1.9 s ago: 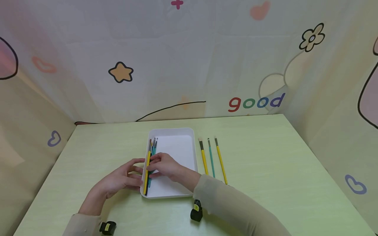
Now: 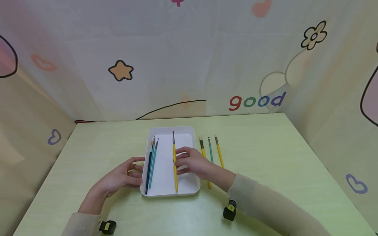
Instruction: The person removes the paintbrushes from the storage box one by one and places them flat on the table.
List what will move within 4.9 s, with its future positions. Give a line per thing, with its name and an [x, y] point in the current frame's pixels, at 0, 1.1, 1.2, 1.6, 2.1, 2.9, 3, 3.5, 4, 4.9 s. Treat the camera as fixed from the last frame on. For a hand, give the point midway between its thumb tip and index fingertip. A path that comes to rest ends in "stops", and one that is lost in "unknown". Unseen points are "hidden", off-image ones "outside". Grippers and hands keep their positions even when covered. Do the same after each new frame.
yellow paintbrush with reddish-brown bristles: [175, 162] [213, 158] [215, 158] [222, 158] [229, 158] [232, 161] [232, 161] [228, 162] stops
right hand: [177, 155] [212, 152] [215, 151] [221, 151] [227, 153] [230, 156] stops

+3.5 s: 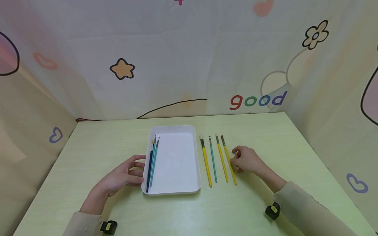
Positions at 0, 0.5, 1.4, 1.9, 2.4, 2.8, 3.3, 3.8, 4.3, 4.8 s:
right hand: [230, 154] [228, 155] [228, 155] [226, 148] [212, 145] [200, 144] [182, 150] [173, 154] [167, 151] [164, 150]

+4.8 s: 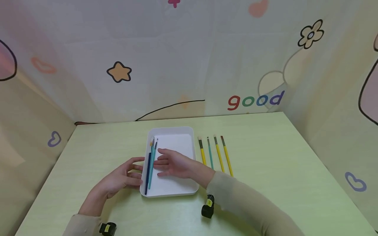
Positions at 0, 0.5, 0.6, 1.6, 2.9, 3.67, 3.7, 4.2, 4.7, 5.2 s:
dark navy paintbrush with golden tip: [148, 168] [148, 168] [148, 168] [148, 168] [150, 167] [157, 165] [158, 165] [164, 163] [168, 162] [179, 161]
right hand: [162, 152] [159, 151] [159, 152] [153, 160] [152, 163] [159, 158] [160, 158] [165, 156] [170, 154] [180, 153]

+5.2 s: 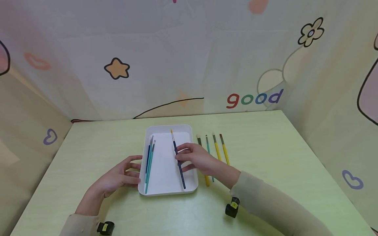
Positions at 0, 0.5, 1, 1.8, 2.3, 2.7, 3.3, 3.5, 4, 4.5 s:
dark navy paintbrush with golden tip: [178, 159] [195, 155] [212, 152] [227, 154] [231, 156] [233, 157] stops
right hand: [179, 151] [195, 147] [211, 144] [225, 146] [228, 149] [230, 150] [230, 150] [230, 150] [230, 149] [219, 142]

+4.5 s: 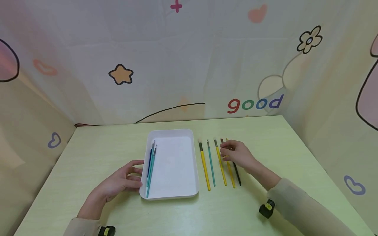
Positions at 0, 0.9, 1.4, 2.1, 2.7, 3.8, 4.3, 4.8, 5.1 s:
right hand: [220, 146] [188, 153] [176, 154] [164, 151] [160, 152] [153, 167] stops

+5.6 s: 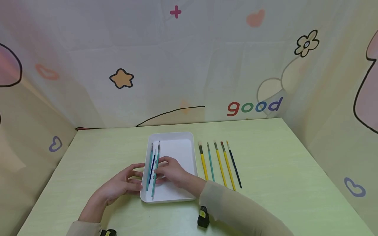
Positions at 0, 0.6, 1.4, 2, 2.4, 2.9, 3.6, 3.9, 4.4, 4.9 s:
long teal paintbrush: [156, 169] [166, 165] [179, 167] [198, 167] [212, 166] [229, 164] [239, 162] [241, 162] [245, 163] [245, 164]
right hand: [159, 163] [168, 158] [181, 160] [198, 161] [212, 159] [226, 157] [236, 156] [238, 156] [241, 159] [240, 160]

